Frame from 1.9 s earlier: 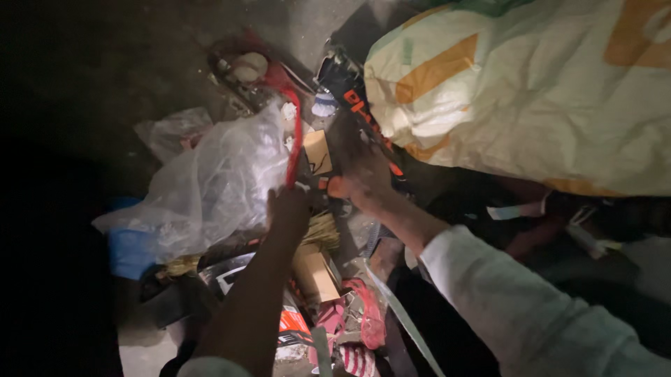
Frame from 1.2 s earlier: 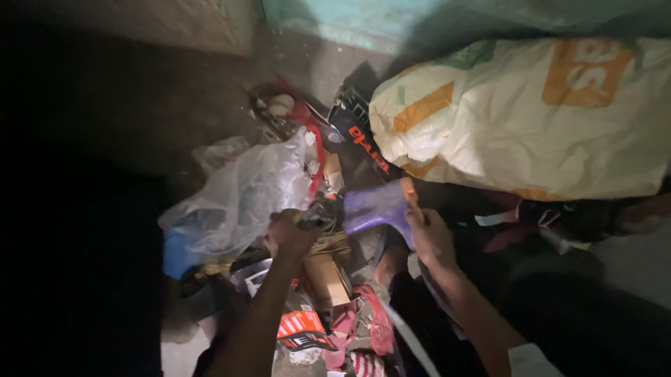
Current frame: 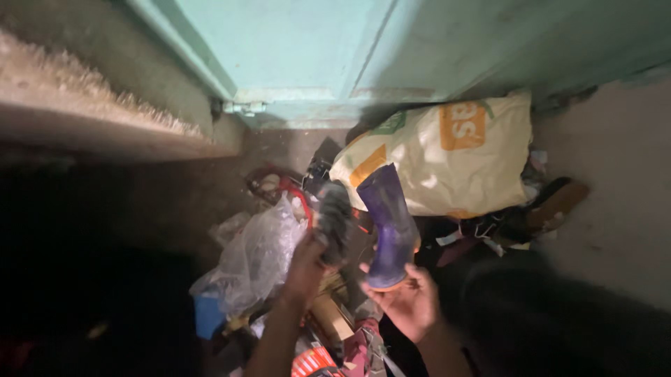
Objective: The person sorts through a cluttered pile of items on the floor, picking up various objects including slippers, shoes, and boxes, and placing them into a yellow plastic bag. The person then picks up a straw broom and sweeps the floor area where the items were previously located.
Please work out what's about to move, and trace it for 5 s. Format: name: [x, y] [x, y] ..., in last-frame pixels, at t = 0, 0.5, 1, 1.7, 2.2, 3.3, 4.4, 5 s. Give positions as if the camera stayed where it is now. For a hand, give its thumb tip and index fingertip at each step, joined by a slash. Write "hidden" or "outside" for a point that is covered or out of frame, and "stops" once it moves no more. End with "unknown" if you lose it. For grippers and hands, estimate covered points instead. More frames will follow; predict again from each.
purple rubber boot with orange sole: [390, 226] [550, 189] [653, 169] [509, 196] [480, 194] hidden hidden hidden
small dark shoe: [333, 222] [497, 206] [583, 178] hidden hidden hidden hidden hidden
yellow plastic bag with orange print: [440, 157] [440, 157] [424, 149] [388, 160] [386, 158] [379, 165] [348, 175] [336, 192]
left hand: [326, 243]/[334, 223] [444, 187]/[444, 176] [509, 151]/[496, 143] [435, 163]/[427, 172] [445, 180]/[439, 169] [441, 191]/[441, 189] [379, 200]/[377, 197] [385, 215]/[387, 203]
right hand: [410, 263]/[385, 253] [553, 238]/[525, 205] [625, 205]/[623, 209] [547, 226]/[552, 224] [503, 227]/[504, 214] [422, 181]/[433, 161] [420, 236]/[420, 220] [395, 213]/[390, 215]

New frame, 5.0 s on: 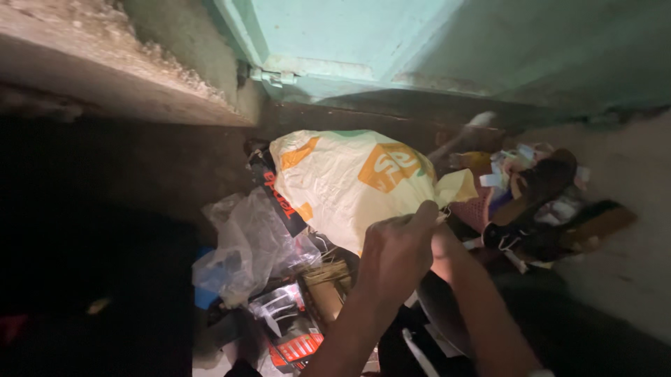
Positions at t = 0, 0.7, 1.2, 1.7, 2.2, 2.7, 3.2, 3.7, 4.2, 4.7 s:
yellow plastic bag with orange print: [354, 186] [285, 188] [170, 177] [156, 166] [176, 172] [200, 183] [265, 205] [201, 201] [165, 169] [172, 176]
left hand: [425, 231]/[432, 219] [275, 230]/[263, 245] outside [98, 253]/[76, 224] [165, 220]/[151, 192] [181, 171]/[167, 158] [171, 294]/[166, 254] [30, 280]/[33, 258] [148, 244]/[78, 241] [177, 274]/[112, 259]
right hand: [415, 217]/[409, 219] [416, 235]/[429, 217] [207, 216]/[212, 196] [202, 205]/[206, 184] [192, 216]/[205, 187] [201, 235]/[198, 239] [311, 272]/[308, 271] [245, 212]/[237, 203] [195, 180]/[199, 165] [275, 270]/[279, 240]

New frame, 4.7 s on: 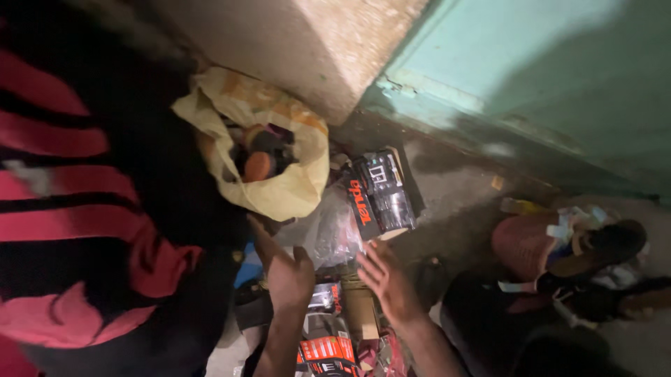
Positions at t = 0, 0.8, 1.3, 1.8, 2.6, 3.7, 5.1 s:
straw hand broom: [354, 281] [354, 281] [354, 281] [354, 281] [370, 311] outside outside
black and orange box with router picture: [325, 337] [325, 337] [338, 342] [328, 335] [313, 347] [310, 371] [310, 371]
brown cardboard box: [361, 312] [361, 312] [361, 312] [361, 312] [349, 339] [357, 329] [357, 329]
left hand: [299, 246]/[249, 218] [331, 283]/[331, 264] [327, 299]/[328, 284] [307, 312]/[309, 300] [323, 357]/[325, 340] outside outside
right hand: [383, 264]/[376, 238] [406, 288]/[398, 278] [397, 325]/[395, 311] [383, 293]/[384, 285] [372, 329]/[369, 331] outside outside

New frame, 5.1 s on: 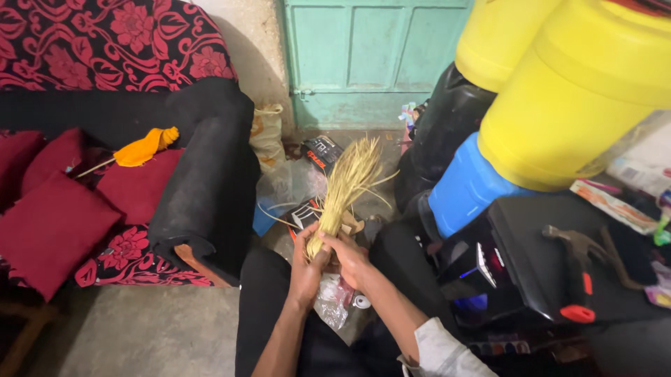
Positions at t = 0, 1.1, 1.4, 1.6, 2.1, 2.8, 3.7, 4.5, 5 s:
straw hand broom: [344, 194] [346, 184] [330, 175] [334, 162] [349, 169] [364, 169] [370, 154] [380, 210] [367, 166]
left hand: [327, 247]/[318, 226] [297, 201]/[298, 192] [245, 153]/[248, 147] [238, 139]/[242, 131] [243, 132]/[245, 128] [244, 131]/[245, 129] stops
right hand: [321, 235]/[320, 227] [349, 222]/[343, 221] [339, 212]/[334, 209] [342, 202]/[339, 199] [355, 203]/[359, 206] [393, 188]/[389, 198] [396, 181]/[391, 190] [404, 225]/[401, 235] [382, 190]/[375, 200]

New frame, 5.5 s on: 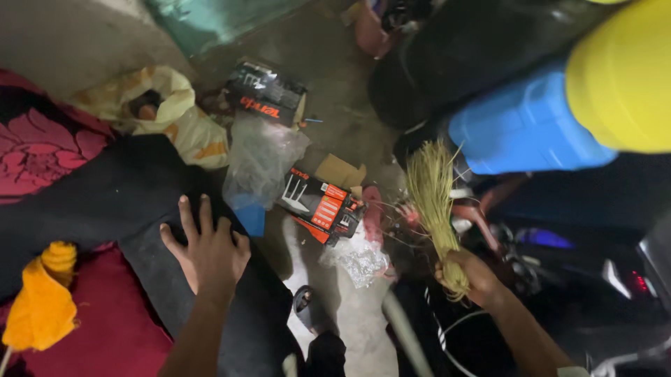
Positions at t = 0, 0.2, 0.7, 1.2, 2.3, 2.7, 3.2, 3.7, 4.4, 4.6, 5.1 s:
straw hand broom: [437, 215] [448, 259] [428, 260] [424, 332] [368, 368] outside outside [320, 299] [367, 279] [348, 238] [365, 264]
black and orange box with router picture: [320, 203] [320, 203] [320, 203] [320, 203] [320, 203] [320, 203] [320, 203] [320, 203] [320, 203] [331, 182] [331, 153]
brown cardboard box: [340, 174] [340, 174] [340, 174] [340, 174] [340, 174] [340, 174] [340, 174] [340, 174] [340, 174] [335, 145] hidden
pink flip-flop: [372, 215] [372, 215] [372, 215] [372, 215] [372, 215] [372, 215] [372, 215] [372, 215] [372, 215] [381, 185] [383, 177]
worn pink sandal: hidden hidden hidden hidden [403, 259] [403, 259] [403, 259] [403, 259] [403, 259] [396, 230] [408, 184]
crumpled clear plastic wrapper: [356, 258] [356, 258] [356, 258] [356, 258] [356, 258] [356, 258] [356, 258] [356, 258] [356, 258] [364, 219] [368, 191]
small round white lid: hidden hidden hidden [390, 237] [390, 237] [390, 237] [390, 237] [390, 237] [390, 237] [389, 227] [380, 220]
left hand: [236, 232]/[224, 225] [236, 238]/[224, 229] [243, 239]/[235, 228] [240, 236]/[231, 229] [242, 238]/[234, 235] [229, 242]/[219, 237] [273, 215]/[268, 207] [367, 280]/[372, 269] [381, 272]/[384, 261] [380, 271]/[382, 260] [367, 263]/[368, 252]
right hand: [446, 254]/[439, 254] [469, 303]/[468, 291] [466, 305]/[453, 312] [444, 328]/[438, 338] outside outside outside [321, 309]/[322, 294] [340, 286]/[344, 280] [323, 270]/[327, 261] [345, 314]/[361, 306]

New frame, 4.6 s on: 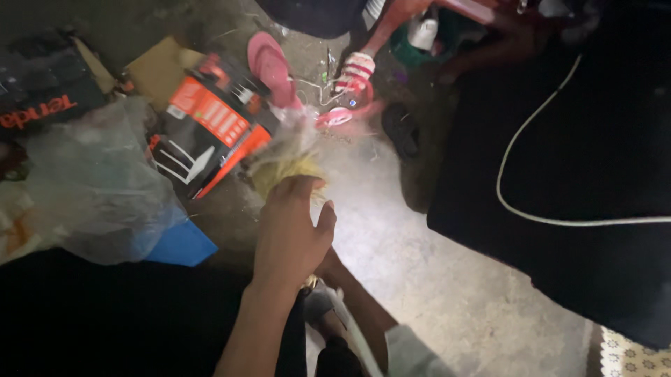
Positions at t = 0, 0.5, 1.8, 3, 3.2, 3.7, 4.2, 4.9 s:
straw hand broom: [285, 180] [326, 197] [400, 140] [362, 119] [418, 109] [372, 104] [335, 127] [426, 126]
black and orange box with router picture: [210, 126] [169, 90] stops
pink flip-flop: [273, 71] [259, 60] stops
worn pink sandal: [346, 113] [293, 37] stops
red and white striped sock: [355, 73] [355, 73] [355, 73] [355, 73] [355, 73] [319, 38] [314, 51] [314, 51]
crumpled clear plastic wrapper: [288, 136] [241, 93] [230, 170] stops
small black clog: [402, 131] [402, 131] [402, 131] [316, 50] [316, 51] [294, 57] [287, 70] [287, 70]
small round white lid: [335, 117] [278, 141] stops
left hand: [329, 204]/[319, 182] [305, 205]/[295, 185] [318, 196]/[312, 177] [316, 211]/[309, 188] [316, 211]/[309, 188] [320, 207]/[313, 181] [326, 206]/[319, 178] [332, 213]/[335, 200]
right hand: [285, 246]/[284, 229] [347, 287]/[364, 253] [381, 188]/[388, 167] [388, 177]/[394, 149] [408, 168]/[424, 152] [388, 182]/[397, 155] [371, 184]/[380, 161] [409, 200]/[424, 180]

